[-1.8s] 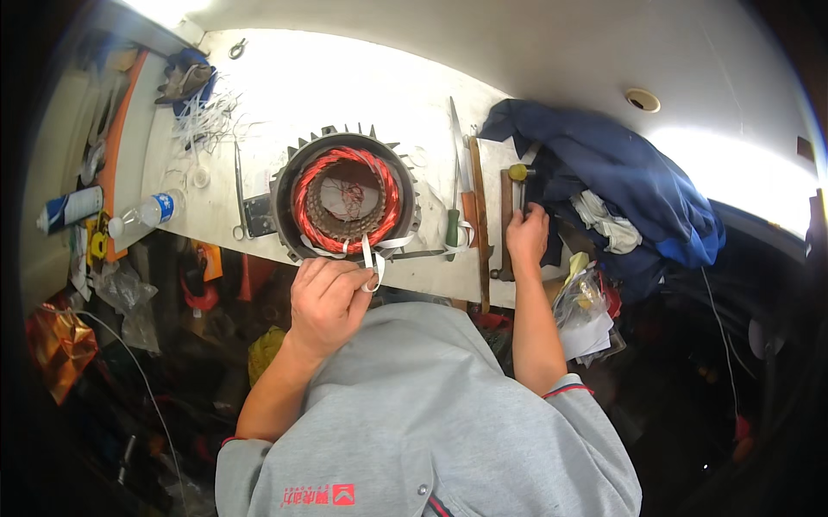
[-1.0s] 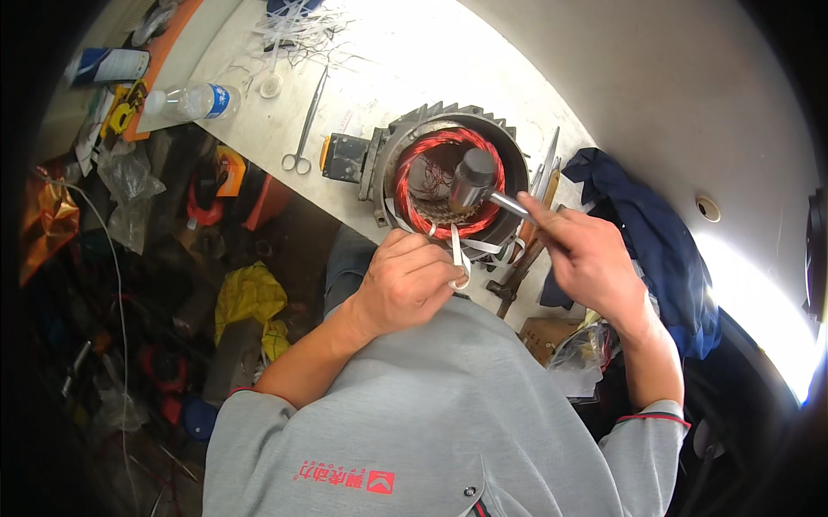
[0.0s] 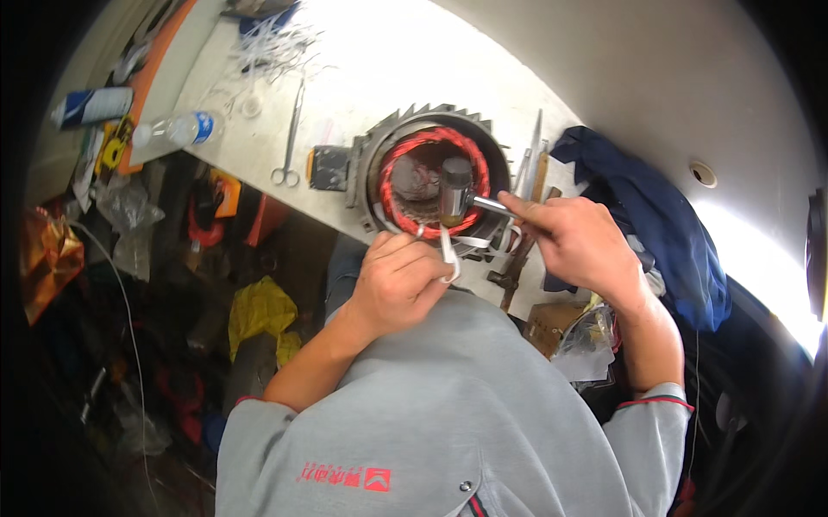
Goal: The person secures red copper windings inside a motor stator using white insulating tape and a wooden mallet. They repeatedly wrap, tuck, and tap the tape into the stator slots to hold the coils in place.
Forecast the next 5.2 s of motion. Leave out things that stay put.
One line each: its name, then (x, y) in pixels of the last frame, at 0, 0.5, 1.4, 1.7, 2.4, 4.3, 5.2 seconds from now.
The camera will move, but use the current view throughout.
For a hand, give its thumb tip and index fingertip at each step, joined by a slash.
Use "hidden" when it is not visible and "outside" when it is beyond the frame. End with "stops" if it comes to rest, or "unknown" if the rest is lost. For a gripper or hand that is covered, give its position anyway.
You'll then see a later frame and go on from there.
white insulating tape strip: (448, 251) (431, 235) (427, 210) (440, 201) (447, 206) (465, 202) (465, 202)
mallet with metal shaft: (475, 200) (579, 194) stops
long flat wooden stick: (538, 187) (538, 187) (540, 232) (572, 253) hidden (427, 390) (492, 390)
left hand: (444, 276)/(444, 273) (427, 244)/(424, 243) (421, 200)/(411, 198) (439, 186)/(431, 174) (445, 187)/(439, 179) (571, 309)/(524, 312) (604, 284)/(562, 292)
right hand: (543, 225)/(514, 193) (568, 214)/(575, 204) (505, 287)/(514, 283) (533, 291)/(534, 295) (611, 328)/(565, 340) (673, 428)/(599, 423) (725, 371)/(659, 389)

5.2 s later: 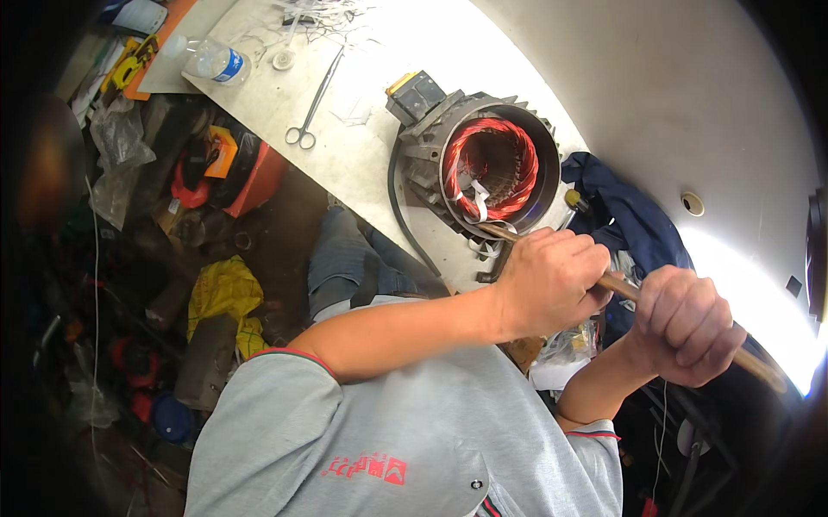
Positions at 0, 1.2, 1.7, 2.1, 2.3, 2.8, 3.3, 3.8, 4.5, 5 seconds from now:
motor stator with red copper windings: (485, 167) (498, 168) (508, 165) (517, 160) (518, 160) (527, 163) (528, 167) (538, 174) (555, 183) (561, 184)
long flat wooden stick: (626, 290) (641, 263) (638, 280) (629, 283) (610, 312) (622, 308) (634, 300) (619, 316) (638, 304) (618, 312)
left hand: (617, 274)/(581, 278) (626, 257)/(608, 256) (630, 259)/(596, 268) (616, 264)/(586, 269) (600, 284)/(568, 281) (613, 286)/(578, 286) (621, 278)/(597, 279) (611, 288)/(579, 290) (621, 291)/(595, 287) (587, 309)/(576, 290)
right hand: (739, 324)/(681, 354) (748, 298)/(698, 328) (741, 305)/(689, 333) (732, 315)/(679, 335) (700, 372)/(648, 367) (711, 361)/(657, 365) (722, 349)/(670, 354) (705, 370)/(655, 371) (724, 347)/(678, 349) (697, 365)/(655, 361)

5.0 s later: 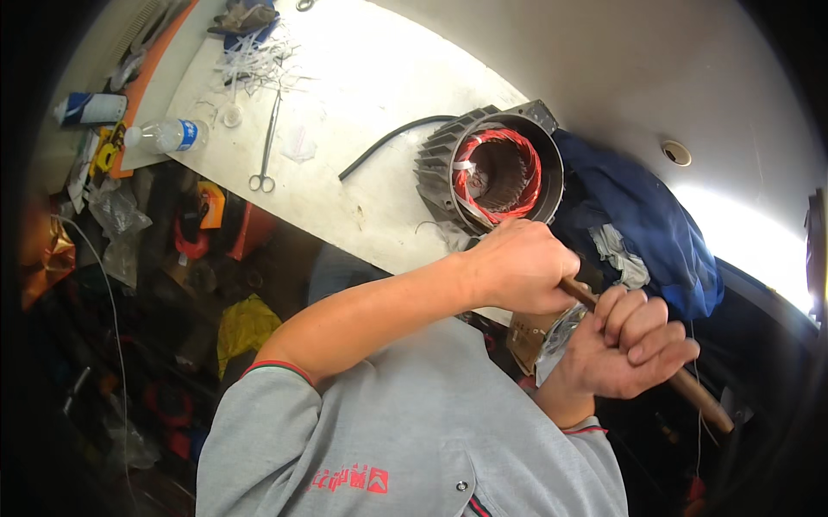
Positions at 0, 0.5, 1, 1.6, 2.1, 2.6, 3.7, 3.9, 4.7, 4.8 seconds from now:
motor stator with red copper windings: (492, 172) (507, 176) (425, 165) (402, 154) (399, 151) (420, 159) (465, 174) (477, 179) (506, 194) (509, 192)
long flat wooden stick: (590, 301) (622, 294) (535, 320) (482, 330) (460, 329) (500, 333) (509, 360) (527, 359) (521, 372) (522, 371)
left hand: (563, 300)/(545, 282) (450, 221)/(463, 198) (344, 191)/(380, 171) (494, 320)/(451, 302) (479, 322)/(437, 303) (510, 326)/(469, 311) (507, 354)/(479, 332) (526, 346)/(488, 329) (515, 361)/(496, 343) (512, 358)/(488, 342)
right hand: (693, 356)/(634, 357) (707, 299)/(656, 340) (592, 358)/(563, 388) (549, 438)/(511, 423) (495, 460)/(463, 441) (604, 430)/(521, 430) (545, 454)/(515, 443) (579, 463)/(538, 450) (570, 476)/(526, 454) (576, 459)/(527, 450)

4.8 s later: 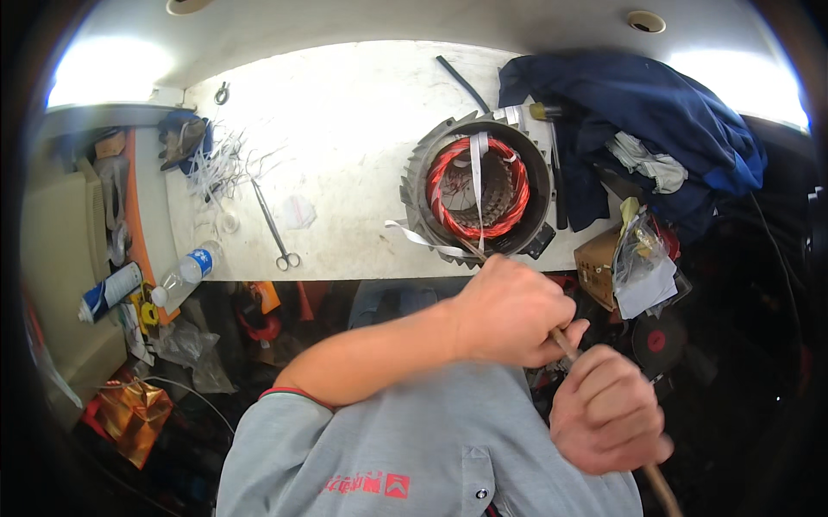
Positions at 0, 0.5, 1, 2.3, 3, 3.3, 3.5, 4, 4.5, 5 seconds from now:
motor stator with red copper windings: (477, 185) (495, 187) (502, 188) (520, 195) (412, 201) (384, 204) (385, 203) (379, 203) (378, 207) (395, 210)
long flat wooden stick: (571, 353) (552, 360) (590, 356) (637, 332) (547, 379) (492, 380) (478, 384) (460, 390) (463, 395) (513, 398)
left hand: (568, 330)/(536, 327) (541, 342)/(513, 328) (585, 329)/(555, 326) (470, 265)/(469, 237) (360, 255)/(364, 224) (490, 344)/(475, 319) (512, 336)/(463, 334) (497, 338)/(442, 343) (498, 345)/(448, 346) (533, 358)/(489, 350)
right hand: (625, 449)/(586, 439) (633, 468)/(570, 445) (627, 441)/(607, 434) (627, 341)/(622, 361) (524, 399)/(524, 399) outside/(488, 472) outside/(492, 484) outside/(472, 495) outside/(473, 508) outside/(535, 510)

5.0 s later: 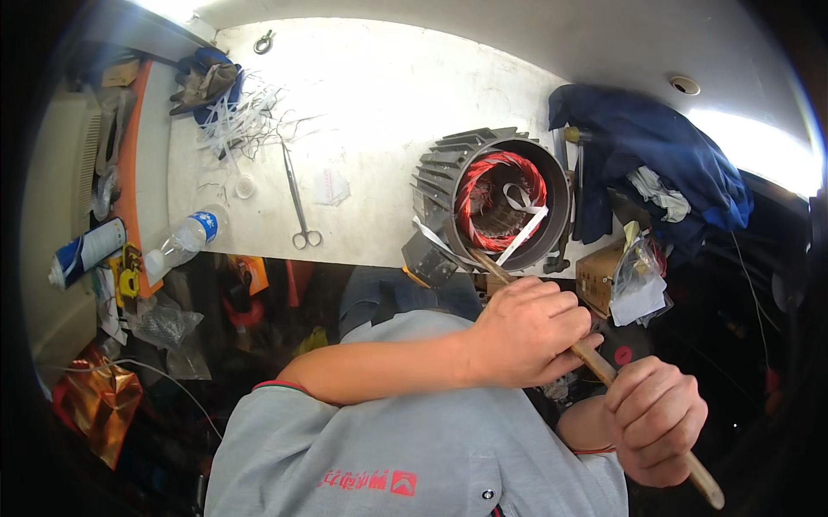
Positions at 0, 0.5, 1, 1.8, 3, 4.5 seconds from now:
motor stator with red copper windings: (494, 199) (503, 203) (513, 209) (523, 211) (534, 209) (493, 197)
white insulating tape strip: (520, 238) (520, 238) (520, 238) (520, 238) (520, 238) (470, 244)
long flat wooden stick: (600, 367) (606, 359) (616, 356) (641, 345) (644, 334) (340, 130)
left hand: (594, 340)/(560, 334) (589, 334)/(554, 332) (594, 327)/(563, 330) (622, 339)/(601, 330) (615, 325)/(586, 330) (437, 221)/(440, 183)
right hand: (664, 460)/(633, 453) (676, 443)/(631, 442) (688, 422)/(639, 435) (685, 443)/(664, 431) (698, 414)/(650, 423) (567, 210)/(572, 193)

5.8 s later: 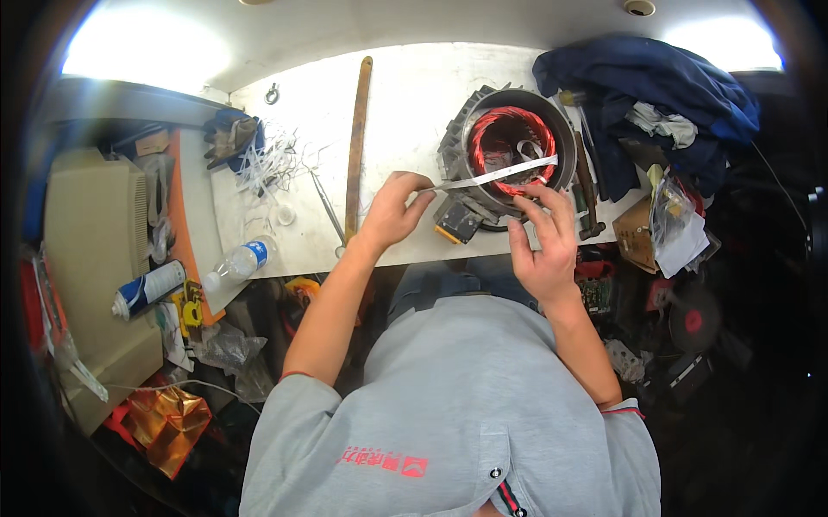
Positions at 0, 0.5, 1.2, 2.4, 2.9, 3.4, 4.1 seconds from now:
white insulating tape strip: (498, 174) (500, 180) (500, 198) (510, 217) (513, 221) (519, 220) (512, 228)
left hand: (430, 198)/(426, 191) (442, 202)/(441, 190) (440, 247)/(439, 241) (449, 233)/(446, 227) (458, 238)/(462, 233) (455, 238)/(453, 227) (425, 229)/(423, 216)
right hand: (513, 222)/(521, 198) (528, 229)/(539, 205) (443, 272)/(450, 245) (497, 278)/(495, 282) (508, 271)/(509, 279) (509, 278)/(514, 290) (481, 299)/(488, 303)

